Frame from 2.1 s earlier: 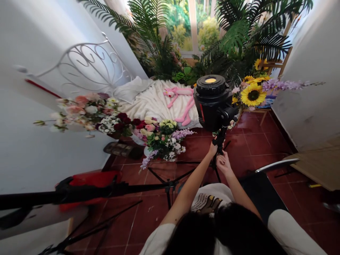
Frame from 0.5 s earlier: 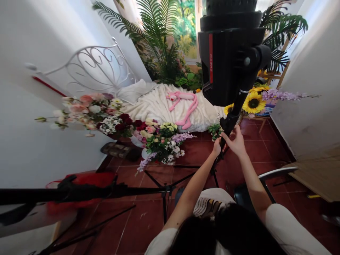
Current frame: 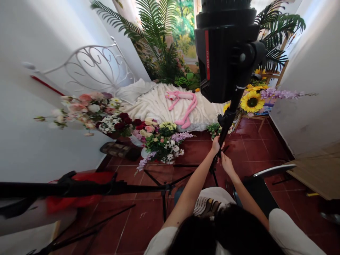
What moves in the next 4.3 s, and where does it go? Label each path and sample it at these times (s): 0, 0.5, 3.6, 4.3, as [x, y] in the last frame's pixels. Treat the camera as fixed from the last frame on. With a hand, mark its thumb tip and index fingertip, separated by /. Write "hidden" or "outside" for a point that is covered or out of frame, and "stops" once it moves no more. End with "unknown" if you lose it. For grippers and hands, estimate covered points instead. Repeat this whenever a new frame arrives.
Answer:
black softbox light on tripod stand: [72, 188] [72, 188] hidden [24, 189]
right hand: [221, 152]/[220, 159] [215, 160]/[215, 162] unknown

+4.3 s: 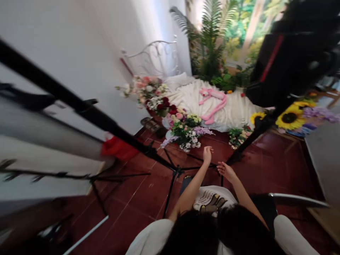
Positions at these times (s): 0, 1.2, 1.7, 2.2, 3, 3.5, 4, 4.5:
black LED studio light on stand: [287, 67] [277, 72] [258, 106] [256, 114] [258, 113] [244, 126] stops
black softbox light on tripod stand: [88, 111] [88, 111] [88, 111] [88, 111] [88, 111] [88, 111] [120, 116] [122, 118]
left hand: [208, 148]/[211, 148] [242, 141]/[244, 150] unknown
right hand: [222, 163]/[219, 163] [253, 140]/[266, 131] [242, 144]/[249, 135] [244, 157]/[249, 153] [236, 162]/[238, 166] [194, 152]/[195, 154] [146, 141]/[151, 141] [150, 145]/[148, 141]

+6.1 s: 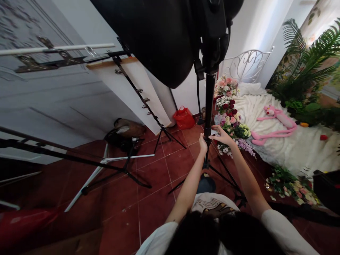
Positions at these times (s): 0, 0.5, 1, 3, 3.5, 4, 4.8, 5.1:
black LED studio light on stand: [328, 190] [328, 190] [328, 190] outside outside outside outside outside
black softbox light on tripod stand: [208, 113] [209, 112] [209, 113] [209, 124] stops
right hand: [209, 137]/[211, 129] [211, 132]/[214, 128] [208, 131]/[211, 132] [295, 204]/[300, 207] outside [308, 222]/[314, 230] [284, 217]/[284, 228] [267, 209]/[268, 217]

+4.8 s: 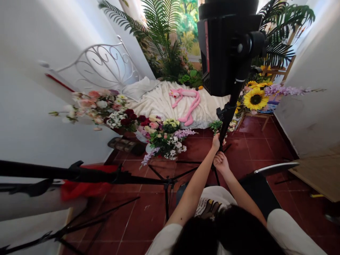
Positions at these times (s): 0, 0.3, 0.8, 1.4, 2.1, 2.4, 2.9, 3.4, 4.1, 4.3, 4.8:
black LED studio light on stand: [228, 57] [235, 54] stops
black softbox light on tripod stand: [74, 174] [74, 174] [74, 174] [42, 167] [28, 168] [23, 168] outside outside [6, 164] [12, 166] [13, 169]
left hand: [218, 132]/[225, 138] [199, 145]/[205, 147] [124, 185]/[123, 185] [115, 180]/[107, 180] [116, 181]/[106, 181] [118, 183]/[107, 181] [106, 182]/[101, 178] [110, 181]/[105, 178] [109, 180]/[105, 178] [109, 180]/[105, 178] [126, 187]/[122, 184]
right hand: [219, 153]/[223, 158] [212, 159]/[216, 162] [155, 164]/[159, 166] [114, 170]/[114, 168] [119, 173]/[107, 174] [98, 191]/[99, 183] outside [110, 166]/[113, 164] [112, 166]/[116, 163] [111, 166]/[115, 164] [130, 171]/[136, 169]

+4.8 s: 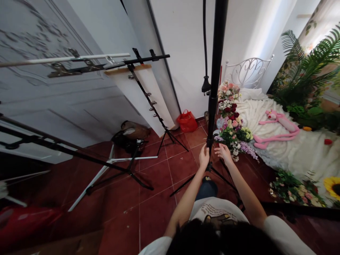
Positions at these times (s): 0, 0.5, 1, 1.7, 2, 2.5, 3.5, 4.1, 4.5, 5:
left hand: [209, 148]/[208, 144] [263, 185]/[265, 183] [304, 211]/[303, 211] [300, 211]/[301, 208] [300, 211]/[301, 208] [293, 212]/[298, 207] [299, 211]/[296, 211] [297, 210]/[298, 209] [226, 141]/[225, 143] [211, 137]/[212, 135]
right hand: [219, 144]/[220, 145] [271, 204]/[269, 202] [298, 220]/[286, 219] [306, 222]/[323, 232] outside [309, 200]/[320, 205] [296, 220]/[286, 222] [296, 225]/[283, 213] [244, 169]/[240, 168] unknown

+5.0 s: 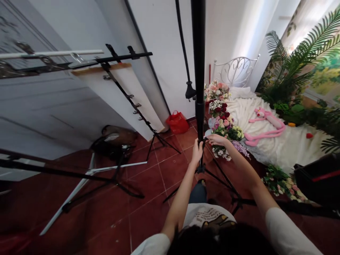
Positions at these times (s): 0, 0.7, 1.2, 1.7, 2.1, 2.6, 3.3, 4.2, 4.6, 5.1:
black LED studio light on stand: [321, 181] [321, 181] [321, 181] [321, 181] [321, 181] [321, 181] [321, 181] [321, 181] [335, 179] outside
black softbox light on tripod stand: [200, 110] [202, 111] [201, 111] [198, 108] [198, 115] [199, 112] [200, 112] [211, 129] stops
left hand: [201, 141]/[201, 139] [203, 143]/[201, 139] [203, 142]/[200, 139] [203, 142]/[200, 140] [202, 143]/[200, 139] [201, 143]/[201, 139] [201, 143]/[200, 139] [270, 200]/[274, 199] [285, 209]/[286, 208] [284, 210]/[286, 209]

